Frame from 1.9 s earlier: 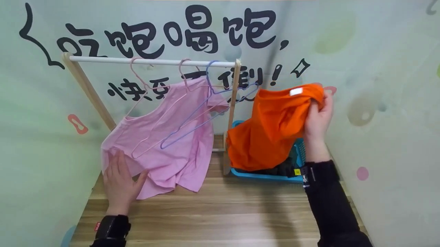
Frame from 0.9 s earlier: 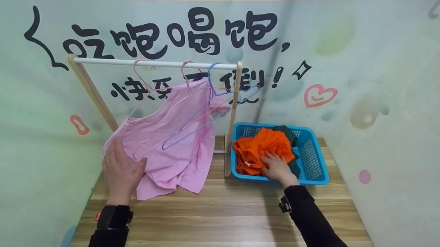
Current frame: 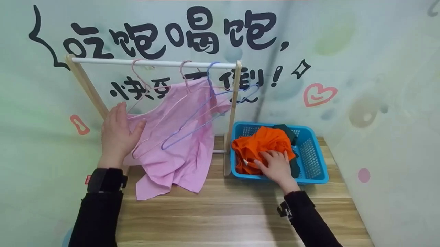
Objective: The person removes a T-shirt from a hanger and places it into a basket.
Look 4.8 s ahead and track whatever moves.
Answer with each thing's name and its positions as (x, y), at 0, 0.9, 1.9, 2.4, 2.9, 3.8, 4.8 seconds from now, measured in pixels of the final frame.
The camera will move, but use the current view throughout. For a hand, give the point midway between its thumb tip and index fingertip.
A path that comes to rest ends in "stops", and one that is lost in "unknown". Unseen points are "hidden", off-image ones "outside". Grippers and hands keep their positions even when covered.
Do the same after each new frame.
pink T-shirt: (170, 137) (162, 134) (157, 163) (160, 166) (165, 170) (187, 173) (194, 174)
pink hanger: (153, 99) (148, 92) (148, 144) (148, 168) (163, 178) (192, 167) (189, 164)
left hand: (133, 107) (122, 103) (122, 148) (126, 166) (138, 180) (151, 169) (163, 163)
right hand: (256, 151) (255, 146) (248, 149) (238, 154) (214, 167) (246, 159) (246, 157)

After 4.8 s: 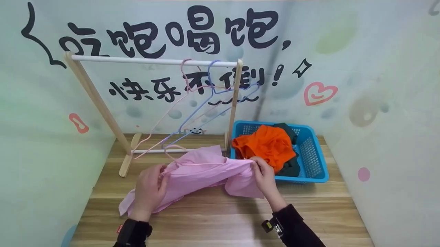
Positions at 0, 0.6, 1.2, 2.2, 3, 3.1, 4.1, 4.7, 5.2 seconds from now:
pink T-shirt: (196, 174) (199, 173) (199, 172) (200, 177) (201, 185) (202, 185) (196, 182) stops
pink hanger: (191, 165) (190, 166) (193, 164) (218, 159) (235, 155) (232, 157) (168, 127) (107, 123) (130, 113)
left hand: (166, 164) (177, 162) (173, 160) (177, 163) (178, 161) (181, 163) (124, 155) (91, 162) (95, 149)
right hand: (249, 157) (254, 155) (249, 152) (263, 151) (283, 151) (280, 151) (279, 141) (281, 145) (281, 147)

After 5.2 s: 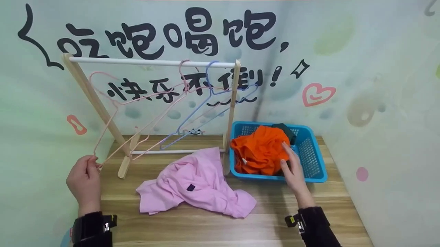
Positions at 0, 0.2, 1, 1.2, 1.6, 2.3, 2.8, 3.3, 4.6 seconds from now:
pink T-shirt: (196, 184) (196, 184) (196, 184) (196, 184) (196, 184) (197, 184) (199, 185) (205, 187) (290, 140)
pink hanger: (129, 115) (136, 106) (156, 105) stops
left hand: (93, 152) (98, 140) (102, 133) (103, 140) (145, 159) (196, 178) (196, 182) (202, 171) (188, 167)
right hand: (280, 147) (279, 149) (276, 152) (275, 152) (271, 153) (259, 158) (244, 161) (225, 173) (310, 126)

